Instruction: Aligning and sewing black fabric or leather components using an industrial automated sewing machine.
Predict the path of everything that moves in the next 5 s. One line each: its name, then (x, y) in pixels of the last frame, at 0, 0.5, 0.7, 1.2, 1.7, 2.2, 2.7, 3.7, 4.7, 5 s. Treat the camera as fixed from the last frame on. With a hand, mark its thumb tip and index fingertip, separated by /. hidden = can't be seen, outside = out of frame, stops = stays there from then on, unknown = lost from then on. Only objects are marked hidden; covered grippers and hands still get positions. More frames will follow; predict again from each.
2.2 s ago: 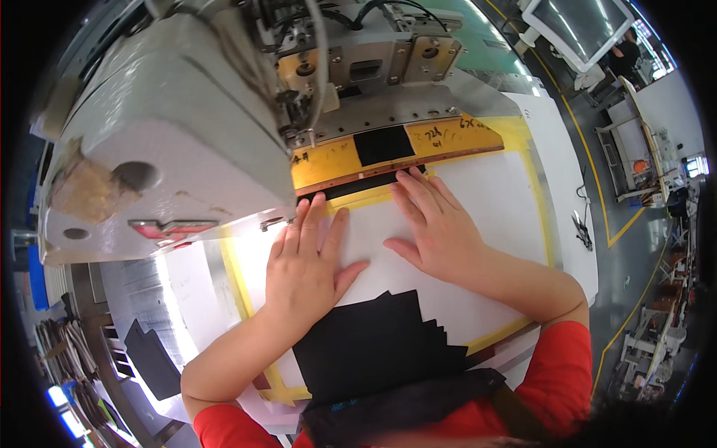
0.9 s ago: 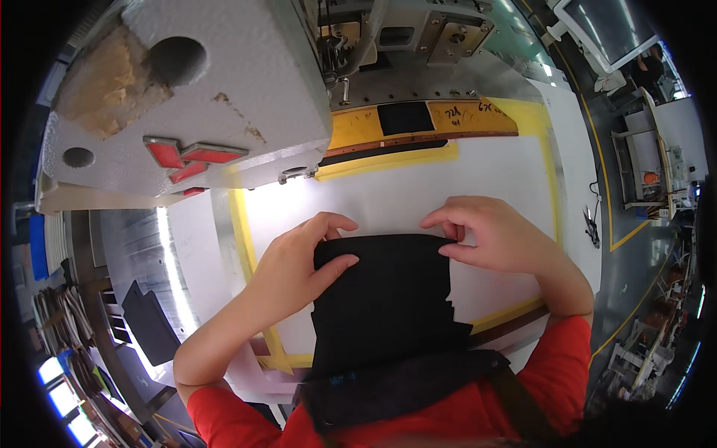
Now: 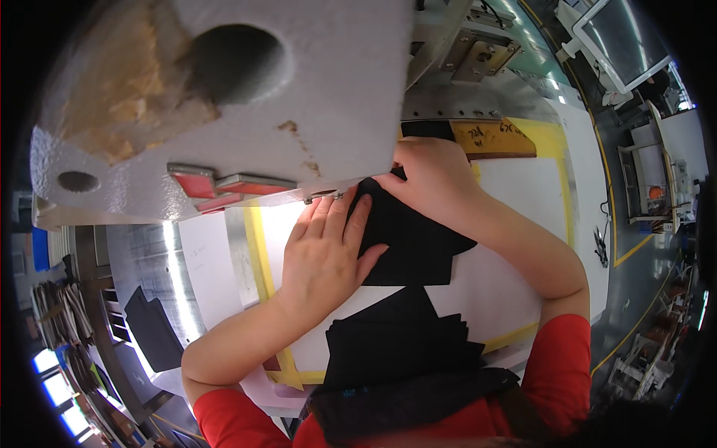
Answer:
black notched fabric panel: (406, 233) (408, 221) (406, 220) (408, 218) (399, 222) (400, 217) (399, 214) (401, 218) stops
left hand: (374, 247)/(364, 196) (370, 246)/(361, 193) (379, 258)/(366, 197) (375, 255)/(367, 193) (375, 254)/(367, 193) (368, 249)/(364, 191) (371, 245)/(364, 190) (369, 247)/(365, 189) (388, 253)/(369, 192) (382, 256)/(366, 192)
right hand: (374, 174)/(394, 172) (444, 165)/(472, 167) (445, 165)/(470, 168) (457, 162)/(478, 155) (423, 234)/(427, 181) (435, 260)/(440, 195) (442, 240)/(445, 184) (452, 198)/(446, 186) (414, 217)/(399, 186) (435, 220)/(427, 182)

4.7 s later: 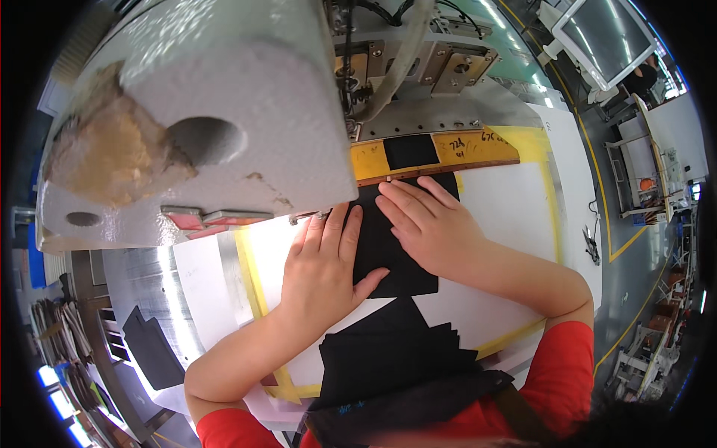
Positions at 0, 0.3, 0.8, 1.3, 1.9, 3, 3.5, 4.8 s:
black notched fabric panel: (383, 237) (387, 235) (385, 234) (390, 236) (388, 236) (381, 243) (380, 247) (407, 245)
left hand: (377, 266)/(354, 208) (371, 270)/(351, 208) (370, 267)/(351, 207) (379, 268)/(356, 207) (372, 269)/(352, 208) (359, 267)/(342, 208) (359, 262)/(336, 213) (419, 263)/(411, 206)
right hand: (400, 230)/(384, 200) (421, 231)/(411, 194) (420, 231)/(409, 191) (425, 231)/(417, 192) (424, 231)/(414, 193) (416, 234)/(405, 194) (422, 233)/(414, 197) (444, 234)/(434, 198)

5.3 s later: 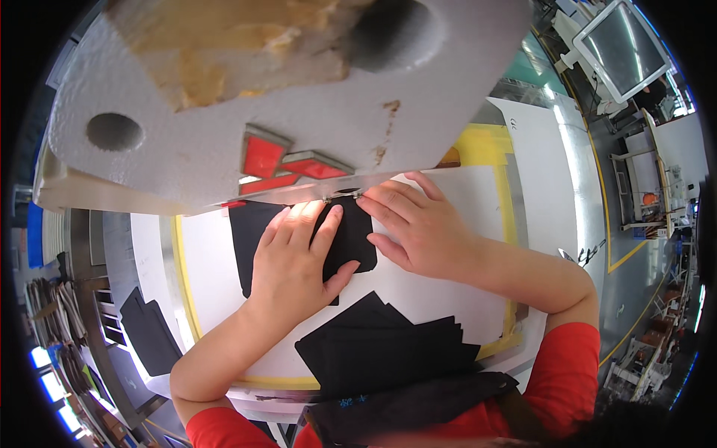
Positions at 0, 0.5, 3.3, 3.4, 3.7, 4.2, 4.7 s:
black fabric panel: (148, 334) (148, 334) (221, 266) (223, 265) (218, 262) (228, 242) (312, 192)
left hand: (348, 263)/(337, 208) (340, 259)/(333, 211) (200, 221)/(201, 219) (200, 217)/(199, 216) (205, 213)/(206, 208) (191, 220)/(187, 213) (320, 256)/(301, 198)
right hand: (374, 237)/(364, 201) (372, 262)/(362, 236) (276, 246)/(244, 243) (277, 245)/(247, 243) (276, 279)/(256, 263) (290, 235)/(272, 220) (344, 232)/(348, 178)

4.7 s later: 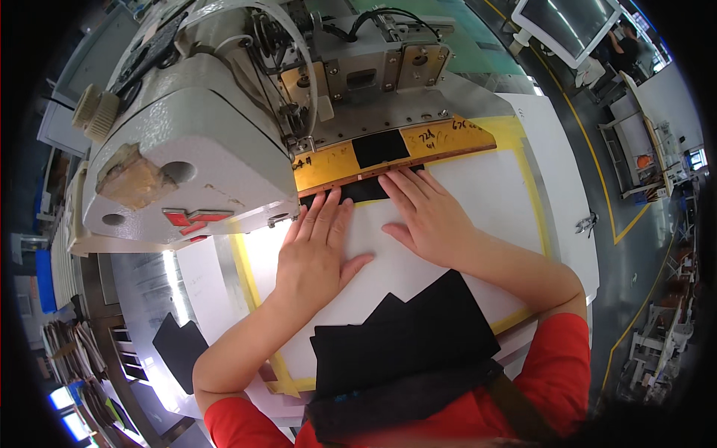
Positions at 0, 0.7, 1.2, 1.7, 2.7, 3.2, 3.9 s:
black notched fabric panel: (420, 330) (420, 330) (420, 330) (420, 330) (422, 332) (404, 281) (376, 243)
left hand: (368, 255)/(345, 200) (354, 253)/(342, 202) (356, 254)/(344, 211) (358, 254)/(347, 211) (397, 334)/(400, 310) (387, 313)/(385, 280) (346, 260)/(332, 218)
right hand: (387, 229)/(385, 177) (387, 238)/(388, 187) (395, 236)/(402, 185) (399, 231)/(405, 182) (465, 305)/(461, 288) (422, 274)/(382, 275) (339, 191)/(341, 187)

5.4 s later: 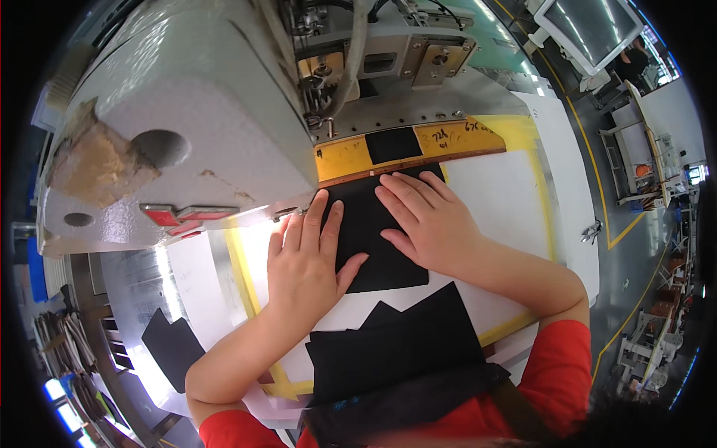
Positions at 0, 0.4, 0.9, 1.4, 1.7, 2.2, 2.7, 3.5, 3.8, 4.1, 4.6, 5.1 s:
black notched fabric panel: (367, 230) (373, 234) (368, 234) (364, 236) (356, 241) (361, 245) (367, 243) (320, 236) (321, 239) (319, 234) (349, 234) (339, 219)
black fabric panel: (173, 348) (173, 348) (173, 348) (173, 348) (173, 348) (173, 348) (173, 348) (173, 348) (173, 348) (173, 348) (173, 348) (270, 401)

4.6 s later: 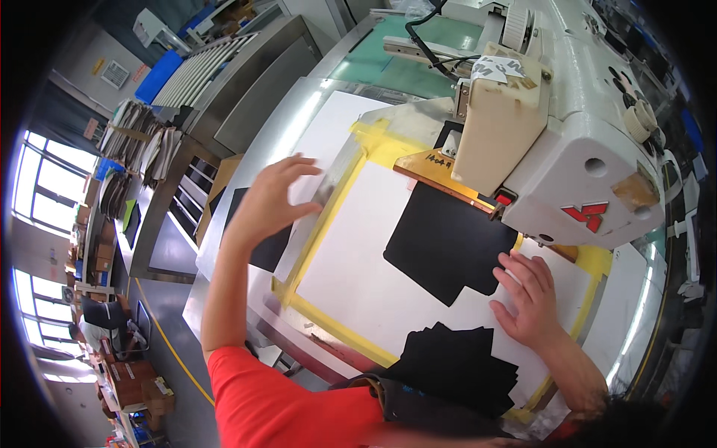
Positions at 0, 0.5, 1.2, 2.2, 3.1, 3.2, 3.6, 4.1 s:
black notched fabric panel: (450, 241) (452, 227) (500, 246) hidden hidden hidden hidden hidden
black fabric panel: (264, 246) (314, 295) (401, 296) (384, 280) (456, 222) (467, 225) (482, 224) (479, 221)
left hand: (315, 206)/(315, 170) (293, 277)/(290, 261) (414, 277)/(414, 264) (396, 237)/(401, 231) (399, 242)/(402, 231) (420, 276)/(439, 255) (459, 267)/(476, 218) (447, 265)/(467, 220)
right hand: (495, 301)/(498, 271) (440, 261)/(428, 233) (540, 290)/(548, 269) outside/(569, 442) (493, 251)/(488, 232) (504, 258)/(504, 233) (477, 266)/(499, 231) (469, 269)/(499, 232)

